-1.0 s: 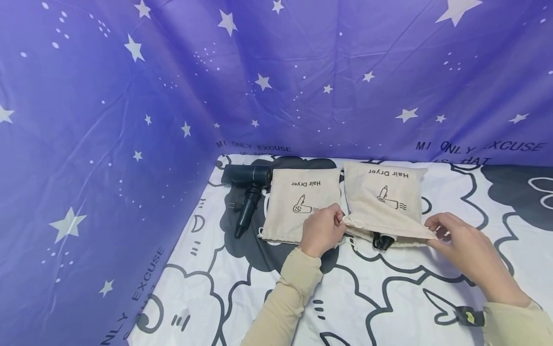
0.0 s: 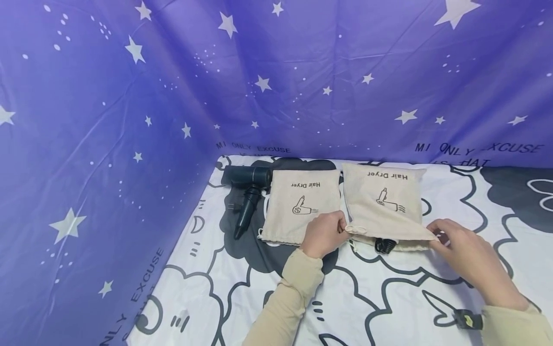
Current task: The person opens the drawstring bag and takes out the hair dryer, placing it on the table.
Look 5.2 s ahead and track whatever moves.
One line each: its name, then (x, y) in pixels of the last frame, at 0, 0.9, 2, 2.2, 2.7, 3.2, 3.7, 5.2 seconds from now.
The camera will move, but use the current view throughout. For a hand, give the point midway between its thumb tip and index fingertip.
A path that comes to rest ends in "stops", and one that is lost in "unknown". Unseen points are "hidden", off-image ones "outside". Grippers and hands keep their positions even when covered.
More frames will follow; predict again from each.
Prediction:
white hair dryer with black cord: (385, 245) (385, 245) (382, 248) (383, 248) hidden hidden hidden (432, 261)
left hand: (352, 233) (346, 206) (355, 198) (355, 200) (359, 200) (362, 205) (355, 194) (347, 190)
right hand: (435, 238) (422, 256) (393, 262) (396, 262) (403, 258) (417, 257) (416, 256) (442, 267)

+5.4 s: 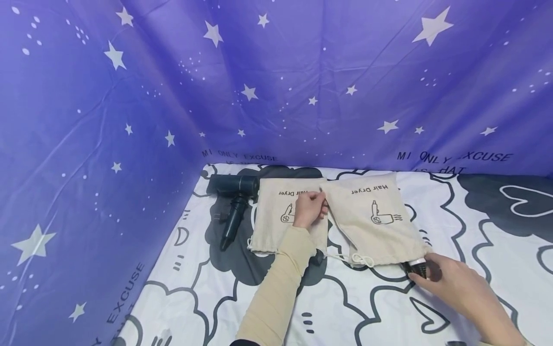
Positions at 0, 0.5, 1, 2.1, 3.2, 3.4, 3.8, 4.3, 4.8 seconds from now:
left hand: (335, 196) (334, 194) (334, 196) (333, 198) (337, 207) (338, 206) (344, 209) (340, 204) (332, 184)
right hand: (427, 276) (429, 271) (429, 270) (441, 264) (441, 262) (445, 265) (440, 266) (444, 264) (444, 262)

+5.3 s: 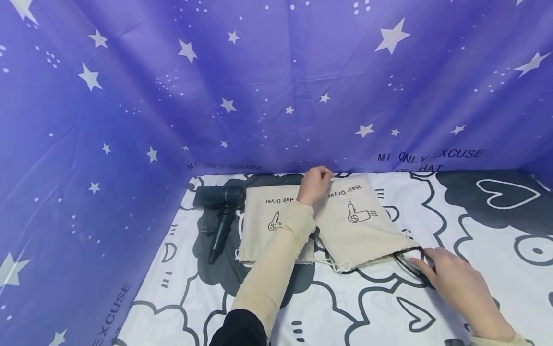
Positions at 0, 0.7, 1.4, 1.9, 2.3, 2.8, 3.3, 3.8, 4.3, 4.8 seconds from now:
beige drawstring hair dryer bag: (359, 221) (356, 222) (352, 224) (353, 225) (350, 223) (353, 225) (351, 225) stops
white hair dryer with black cord: (410, 259) (407, 256) (404, 252) (404, 251) (400, 246) (403, 246) (398, 242) (395, 240) (391, 237) (396, 239)
left hand: (341, 173) (343, 180) (332, 177) (335, 181) (328, 179) (328, 183) (327, 189) (324, 187) (319, 188) (319, 186)
right hand: (427, 257) (424, 254) (438, 262) (421, 251) (425, 253) (427, 250) (421, 249) (425, 254) (432, 262) (441, 273)

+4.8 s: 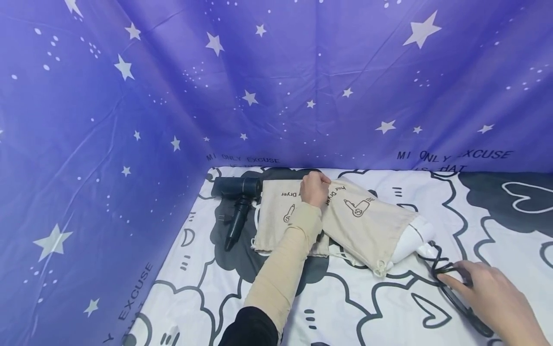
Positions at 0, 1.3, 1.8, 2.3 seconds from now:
left hand: (336, 182) (352, 184) (371, 228) (395, 268)
right hand: (461, 274) (462, 261) (452, 258) (451, 259)

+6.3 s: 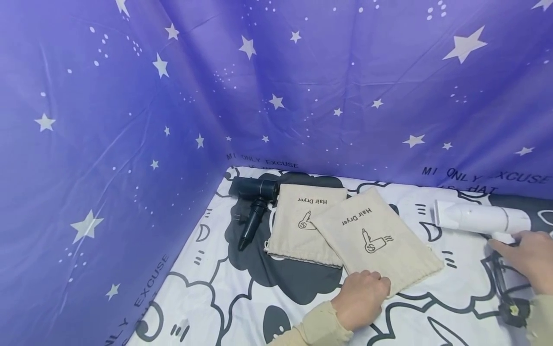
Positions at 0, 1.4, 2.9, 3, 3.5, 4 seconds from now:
beige drawstring hair dryer bag: (374, 240) (374, 243) (394, 230) (394, 231) (392, 241) (390, 240)
left hand: (388, 299) (335, 240) (356, 207) (358, 206) (358, 214) (360, 222)

